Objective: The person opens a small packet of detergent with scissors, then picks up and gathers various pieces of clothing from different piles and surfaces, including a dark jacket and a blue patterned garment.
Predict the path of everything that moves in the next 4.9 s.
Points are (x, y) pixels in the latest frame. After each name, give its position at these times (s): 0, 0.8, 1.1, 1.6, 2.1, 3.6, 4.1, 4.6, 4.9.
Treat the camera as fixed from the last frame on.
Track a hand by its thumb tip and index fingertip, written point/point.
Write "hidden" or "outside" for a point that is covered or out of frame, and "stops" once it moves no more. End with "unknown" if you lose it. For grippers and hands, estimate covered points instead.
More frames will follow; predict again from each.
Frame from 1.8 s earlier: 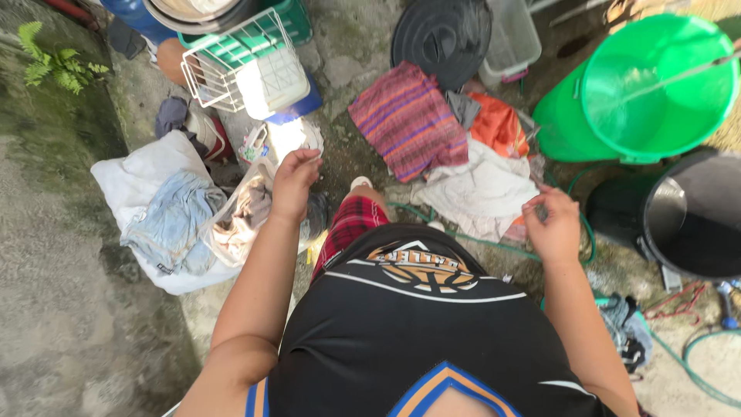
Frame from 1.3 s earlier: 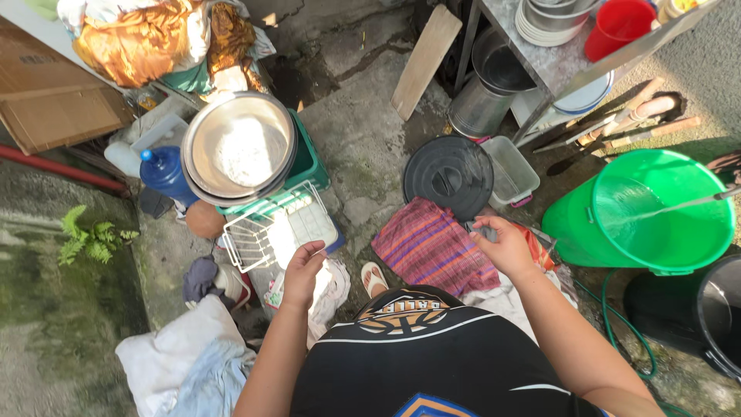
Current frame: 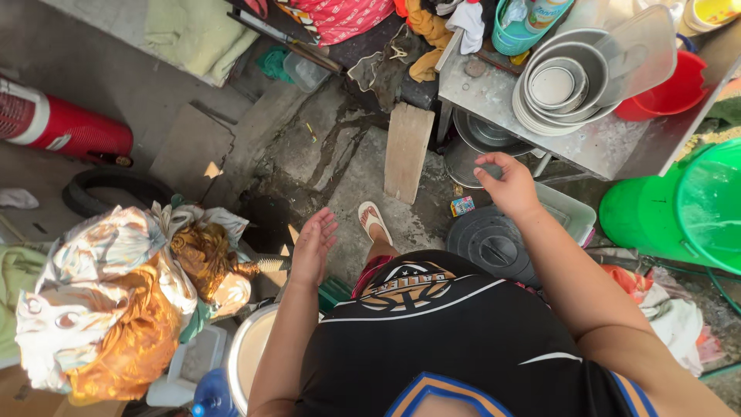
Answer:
Ariel detergent packet: hidden outside outside outside (505, 2) (487, 12) (466, 38) (456, 35) (459, 31)
blue-handled scissors: (683, 43) (683, 43) (683, 43) (683, 43) (683, 43) outside (491, 22) outside (470, 23)
left hand: (315, 222)/(326, 210) (385, 62)/(404, 70) (360, 60)/(375, 65) (404, 30)/(416, 36) (488, 14)/(503, 39) (471, 0)/(497, 13) (463, 41)/(475, 44) (460, 36)/(469, 39) (464, 33)/(473, 37)
right hand: (477, 173)/(480, 164) (489, 92)/(501, 75) (502, 34)/(516, 19) (525, 2)/outside (493, 36)/(491, 17) (739, 5)/(677, 21) (466, 62)/(504, 2) (482, 33)/(489, 11) (494, 36)/(475, 44)

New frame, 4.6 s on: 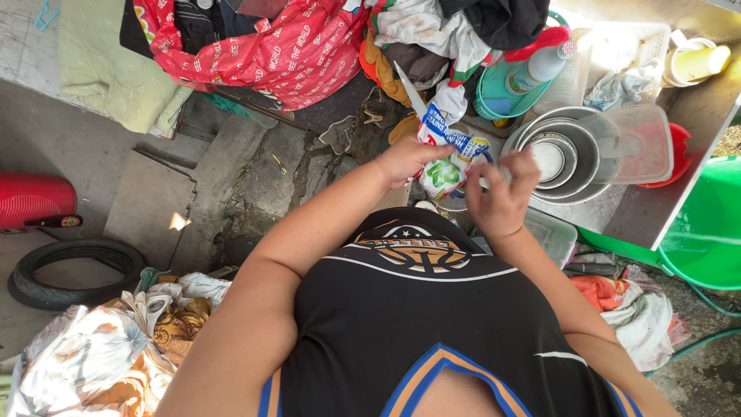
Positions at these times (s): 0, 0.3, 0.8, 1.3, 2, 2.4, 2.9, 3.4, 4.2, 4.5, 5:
Ariel detergent packet: (446, 156) (449, 155) (440, 146) (461, 139) (420, 122) (419, 107) (427, 115) (427, 114) (438, 124) stops
blue-handled scissors: (446, 137) (462, 158) (502, 135) (526, 126) (501, 173) (488, 184) (472, 179) stops
left hand: (449, 151)/(457, 148) (453, 151)/(462, 148) (439, 149)/(451, 143) (415, 104)/(455, 128) (415, 140)/(425, 122) (414, 128)/(422, 105) (424, 146)/(430, 116) (421, 145)/(428, 117) (429, 156)/(442, 125) stops
right hand: (479, 173)/(487, 163) (487, 158)/(468, 164) (498, 175)/(489, 164) (482, 151)/(500, 140) (517, 189)/(494, 196) (525, 209)/(495, 222) (504, 205)/(477, 214) (498, 213)/(482, 217) (506, 213)/(480, 216) (505, 210)/(482, 216) (501, 215)/(491, 220)

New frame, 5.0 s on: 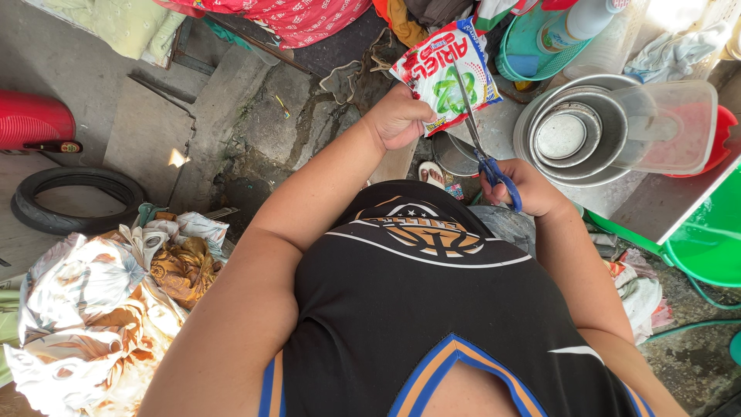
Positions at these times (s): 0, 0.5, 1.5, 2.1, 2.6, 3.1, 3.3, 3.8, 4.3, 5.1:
Ariel detergent packet: (448, 76) (456, 86) (466, 94) (472, 107) (480, 114) (482, 116) (483, 115) (483, 102) (462, 66) (516, 33)
blue-handled scissors: (480, 151) (475, 144) (478, 134) (482, 136) (487, 130) (488, 129) (485, 128) (490, 135) (576, 130) (705, 122)
left hand: (433, 115)/(451, 81) (438, 127)/(460, 89) (443, 135)/(468, 105) (445, 144)/(470, 120) (452, 150)/(482, 125) (451, 150)/(475, 134) (452, 150)/(474, 136) (451, 118)/(489, 88) (469, 67)/(468, 50) (507, 45)/(509, 28)
right hand: (501, 193)/(491, 195) (497, 187)/(482, 191) (493, 181)/(478, 186) (493, 179)/(483, 187) (501, 174)/(480, 173) (493, 171)/(480, 168) (487, 165)/(479, 170) (504, 173)/(495, 182) (588, 170)/(555, 175) (658, 136)/(659, 128)

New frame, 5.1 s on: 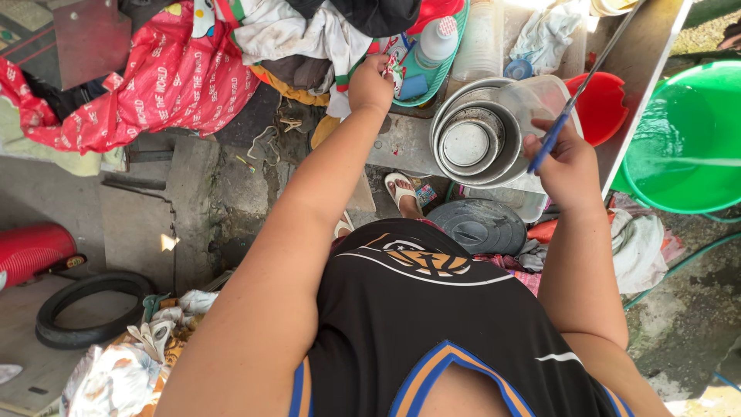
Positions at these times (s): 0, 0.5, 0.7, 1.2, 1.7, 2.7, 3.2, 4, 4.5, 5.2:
blue-handled scissors: (567, 112) (515, 58) (531, 21) (494, 46) (508, 55) stops
white garment with green and red trim: (303, 35) (303, 35) (303, 35) (303, 35) (303, 35) (260, 100) (210, 150) (270, 150) (261, 129) (289, 129)
left hand: (390, 76)/(387, 60) (371, 124)/(368, 111) (354, 140)/(351, 127) (342, 141)/(339, 128) (315, 144)/(311, 132) (269, 119)/(266, 91) (197, 132)/(224, 123) (234, 160)/(277, 153) (273, 134)/(266, 125) (287, 142)/(271, 111)
right hand: (529, 138)/(533, 126) (491, 84)/(486, 90) (515, 36)/(505, 50) (495, 36)/(507, 42) (382, 51)/(381, 42) (284, 119)/(270, 117) (245, 163)/(245, 131) (324, 182)/(300, 174) (315, 168)/(284, 162) (300, 68)/(284, 2)

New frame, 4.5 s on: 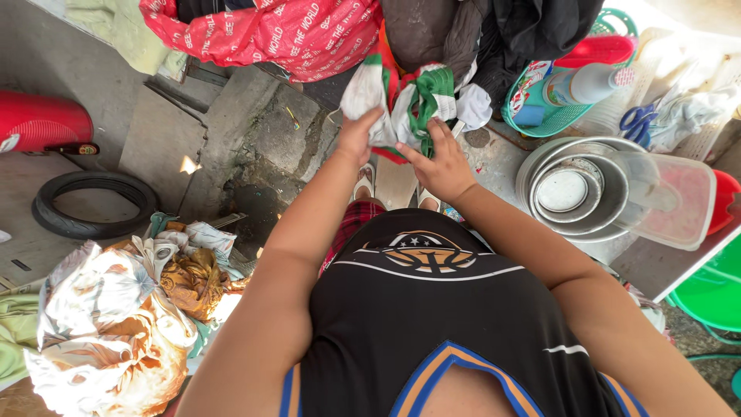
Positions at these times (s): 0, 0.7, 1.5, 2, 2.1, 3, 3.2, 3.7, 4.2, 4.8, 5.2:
white garment with green and red trim: (396, 104) (398, 110) (386, 103) (363, 127) stops
black jacket with grey trim: (544, 28) (544, 28) outside (493, 10) (474, 37) (442, 43) (384, 55) (314, 90) (330, 4) outside outside
left hand: (380, 108)/(370, 95) (376, 118)/(371, 82) (368, 104)/(353, 51) (405, 98)/(388, 30) (408, 71)/(408, 21) (370, 56)/(353, 21) (367, 121)/(356, 52) (316, 117)/(311, 65) (334, 17)/outside (303, 25)/outside (328, 40)/(328, 16)
right hand: (418, 159)/(398, 144) (449, 57)/outside outside (509, 34)/(515, 9) (517, 43)/(509, 17) (456, 58)/(461, 22) (393, 83)/(379, 54) (362, 87)/(353, 9) (386, 48)/outside outside outside

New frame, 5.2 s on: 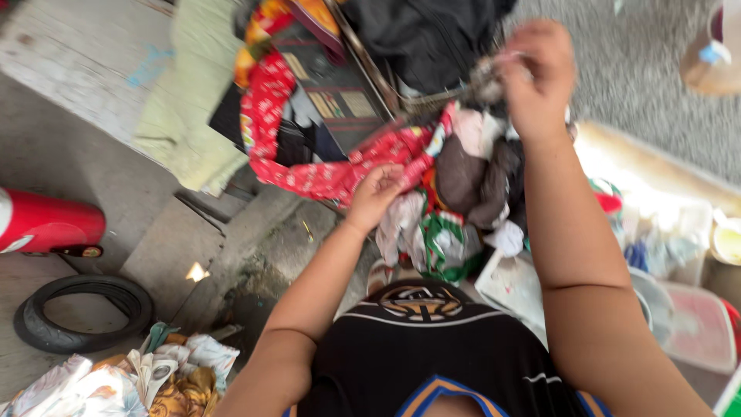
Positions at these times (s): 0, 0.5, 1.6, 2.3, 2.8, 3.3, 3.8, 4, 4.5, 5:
white garment with green and red trim: (431, 237) (431, 237) (430, 245) (433, 234) (442, 233) (451, 234) (477, 272) stops
dark brown garment: (475, 180) (476, 182) (464, 201) (570, 187) (594, 205) (526, 212) (444, 223) (443, 222) (457, 218) (484, 215)
left hand: (400, 188)/(400, 172) (440, 222)/(434, 206) (402, 229)/(402, 213) (429, 238)/(413, 214) (451, 249)/(457, 216) (424, 217)/(448, 222) (398, 204)/(420, 207) (398, 220)/(417, 215) (418, 228)/(442, 223) (461, 251)/(441, 200)
right hand: (500, 72)/(512, 58) (495, 197)/(496, 195) (478, 222)/(478, 208) (588, 194)/(596, 170) (595, 218)/(616, 189) (498, 246)/(506, 240) (455, 280)/(452, 271) (447, 266)/(453, 246) (436, 263)/(445, 234) (485, 220)/(485, 216)

